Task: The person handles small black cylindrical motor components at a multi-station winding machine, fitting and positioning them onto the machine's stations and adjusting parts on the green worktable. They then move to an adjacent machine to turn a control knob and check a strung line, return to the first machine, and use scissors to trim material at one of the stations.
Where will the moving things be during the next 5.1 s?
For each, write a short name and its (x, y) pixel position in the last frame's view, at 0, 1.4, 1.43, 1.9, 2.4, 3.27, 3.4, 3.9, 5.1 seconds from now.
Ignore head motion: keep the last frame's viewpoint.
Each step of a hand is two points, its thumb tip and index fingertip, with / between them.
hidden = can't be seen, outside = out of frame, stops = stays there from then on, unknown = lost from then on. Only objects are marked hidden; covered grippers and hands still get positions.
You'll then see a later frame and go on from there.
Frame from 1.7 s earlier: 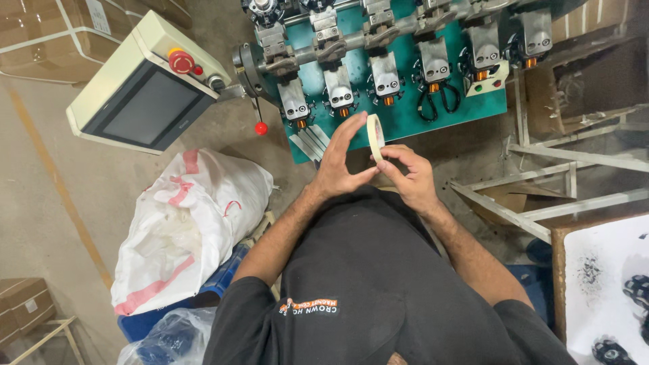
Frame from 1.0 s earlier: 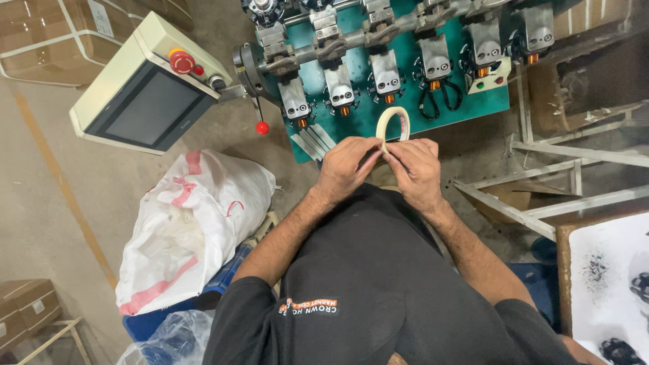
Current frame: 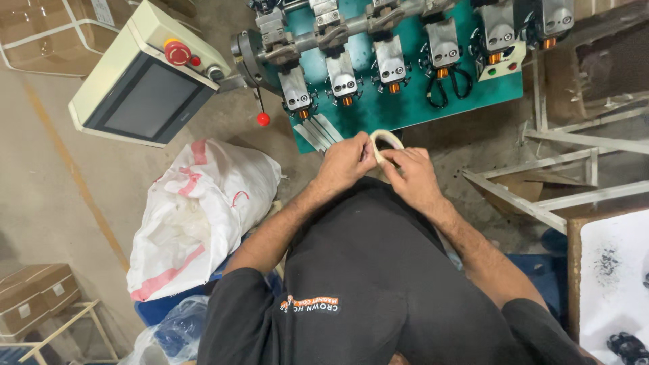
roll of masking tape: (385, 147) (366, 161) (368, 162) (374, 162) (370, 158) (368, 157) (365, 160) (363, 154) (361, 160)
left hand: (375, 156)/(365, 151) (358, 102)/(349, 94) (359, 105)/(352, 97) (362, 124)/(354, 117) (365, 125)/(359, 121) (362, 134)/(356, 132) (349, 110)/(344, 106) (367, 146)/(355, 144) (344, 125)/(339, 123)
right hand: (383, 164)/(383, 154) (365, 131)/(369, 138) (366, 132)/(367, 136) (369, 141)/(373, 132) (362, 135)/(369, 131) (362, 140)/(365, 127) (356, 137)/(356, 135) (362, 137)/(351, 132) (346, 138)/(348, 143)

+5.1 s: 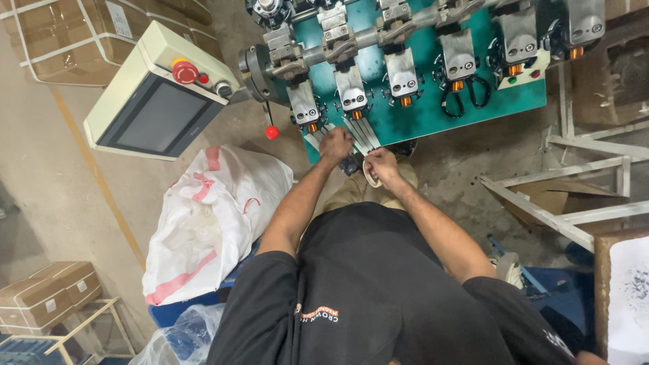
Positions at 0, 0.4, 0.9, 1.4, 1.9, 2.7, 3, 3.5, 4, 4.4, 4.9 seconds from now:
roll of masking tape: (372, 171) (359, 171) (359, 169) (358, 170) (366, 169) (370, 177) (393, 181) (397, 111) (399, 104) stops
black-handled scissors: (463, 93) (463, 93) (463, 93) (463, 93) (463, 93) (463, 93) (463, 93) (463, 93) (457, 101) (515, 127) outside
left hand: (356, 134)/(351, 133) (348, 122)/(335, 117) (349, 122)/(337, 122) (348, 123)/(336, 122) (371, 160)/(364, 158) (329, 115)/(342, 111) (349, 125)/(364, 126) (332, 168)/(337, 171) (317, 176)/(320, 179) (422, 136)/(426, 133) outside
right hand: (358, 149)/(359, 154) (353, 141)/(355, 144) (348, 143)/(352, 146) (349, 142)/(350, 144) (364, 156)/(352, 151) (365, 150)/(364, 150) (388, 155)/(384, 155) (394, 116)/(408, 91) (437, 112)/(457, 118) (525, 153)/(518, 145) outside

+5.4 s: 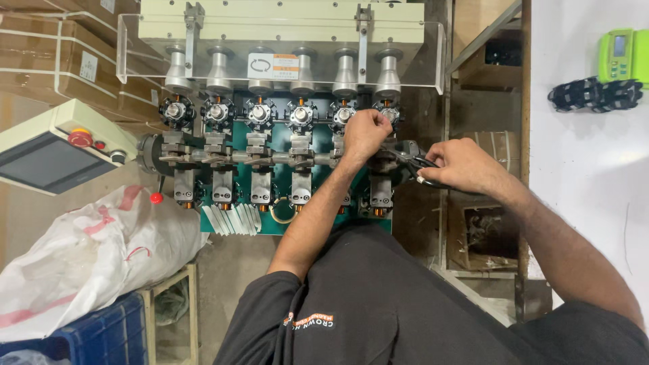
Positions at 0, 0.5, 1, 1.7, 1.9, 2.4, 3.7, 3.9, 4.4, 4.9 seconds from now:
black-handled scissors: (418, 165) (412, 154) (417, 164) (377, 155) (366, 157) (386, 167) (333, 162) (301, 152) (281, 156) (276, 150)
left hand: (389, 123)/(385, 125) (381, 126)/(376, 127) (367, 124)/(364, 122) (339, 124)/(334, 125) (337, 115)/(335, 115) (326, 138)/(332, 132) (290, 137)/(296, 131) (262, 121)/(255, 120) (251, 105)/(251, 104) (235, 124)/(233, 119)
right hand: (421, 175)/(432, 167) (417, 170)/(430, 157) (422, 177)/(434, 166) (383, 169)/(394, 154) (370, 167)/(380, 158) (392, 178)/(399, 169) (349, 172)/(357, 161) (322, 166)/(331, 147) (304, 168)/(313, 158) (299, 161)/(309, 148)

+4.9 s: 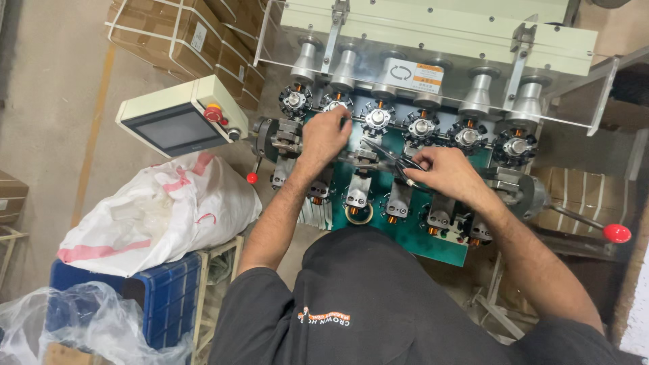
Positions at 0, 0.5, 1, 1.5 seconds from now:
black-handled scissors: (398, 162) (345, 151) (362, 165) (315, 137)
left hand: (348, 123)/(346, 118) (341, 109)/(342, 107) (324, 130)/(331, 124) (295, 109)/(294, 108)
right hand: (408, 174)/(417, 162) (354, 163)/(370, 160) (371, 175)/(383, 169) (316, 149)/(334, 139)

